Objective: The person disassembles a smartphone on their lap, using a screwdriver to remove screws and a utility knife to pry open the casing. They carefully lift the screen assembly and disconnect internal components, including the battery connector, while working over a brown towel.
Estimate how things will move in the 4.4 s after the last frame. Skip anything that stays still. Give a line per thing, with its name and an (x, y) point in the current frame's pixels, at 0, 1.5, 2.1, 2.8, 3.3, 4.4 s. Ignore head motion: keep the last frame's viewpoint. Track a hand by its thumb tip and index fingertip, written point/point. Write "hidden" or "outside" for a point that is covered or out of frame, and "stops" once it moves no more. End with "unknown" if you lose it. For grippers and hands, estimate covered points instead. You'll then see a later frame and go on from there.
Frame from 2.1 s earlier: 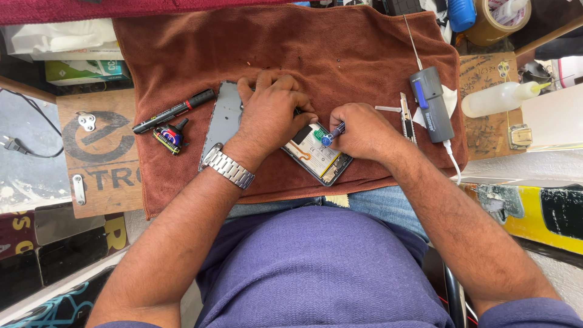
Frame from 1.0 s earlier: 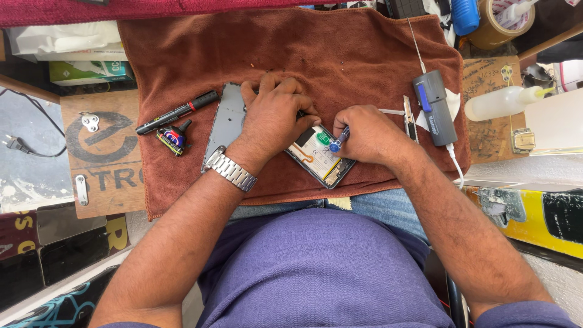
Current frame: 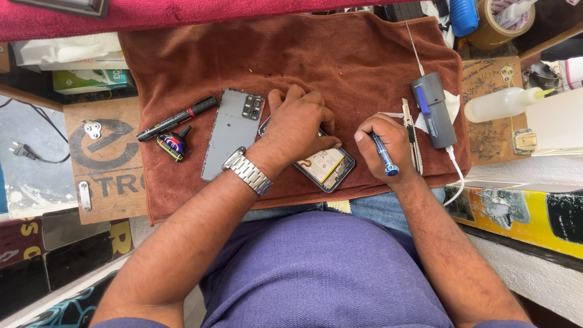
opened smartphone body: (312, 153) (308, 147) (307, 147) (307, 148) (306, 147) (305, 137)
blue precision screwdriver: (383, 153) (402, 146) (401, 146) (400, 147) (400, 147) (420, 133)
left hand: (336, 149)/(325, 137) (351, 157)/(341, 142) (349, 154)/(346, 147) (356, 146)/(344, 137) (355, 170)/(341, 152) (334, 129)/(301, 79)
right hand: (357, 133)/(360, 139) (375, 128)/(367, 131) (373, 126)/(366, 130) (372, 128)/(366, 131) (373, 127)/(366, 131) (406, 111)/(394, 115)

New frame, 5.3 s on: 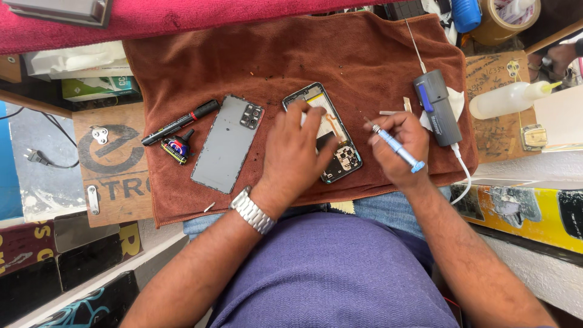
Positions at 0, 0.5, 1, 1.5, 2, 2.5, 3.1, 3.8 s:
blue precision screwdriver: (395, 147) (388, 192) (385, 194) (378, 195) (380, 197) (385, 196) (379, 195) (383, 197)
left hand: (337, 143)/(321, 108) (334, 102)/(316, 75) stops
right hand: (377, 138)/(384, 128) (368, 180)/(378, 174) (365, 179)/(375, 175) (360, 179)/(373, 177) (365, 184)/(377, 183) stops

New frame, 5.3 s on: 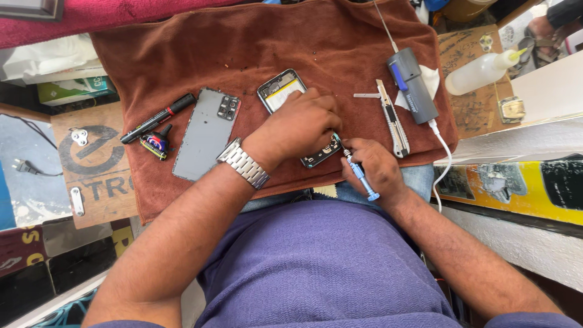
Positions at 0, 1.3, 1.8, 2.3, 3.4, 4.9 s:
blue precision screwdriver: (360, 174) (386, 154) (363, 168) (365, 162) (361, 165) (355, 168)
left hand: (327, 133)/(334, 128) (346, 117)/(343, 111) (331, 93)/(330, 87) (330, 138)/(327, 121) (318, 129)/(327, 122) (324, 135)/(325, 127)
right hand: (342, 162)/(354, 158) (367, 148)/(371, 139) (349, 159)/(361, 152) (348, 154)/(355, 149) (345, 155)/(356, 150) (341, 154)/(351, 152)

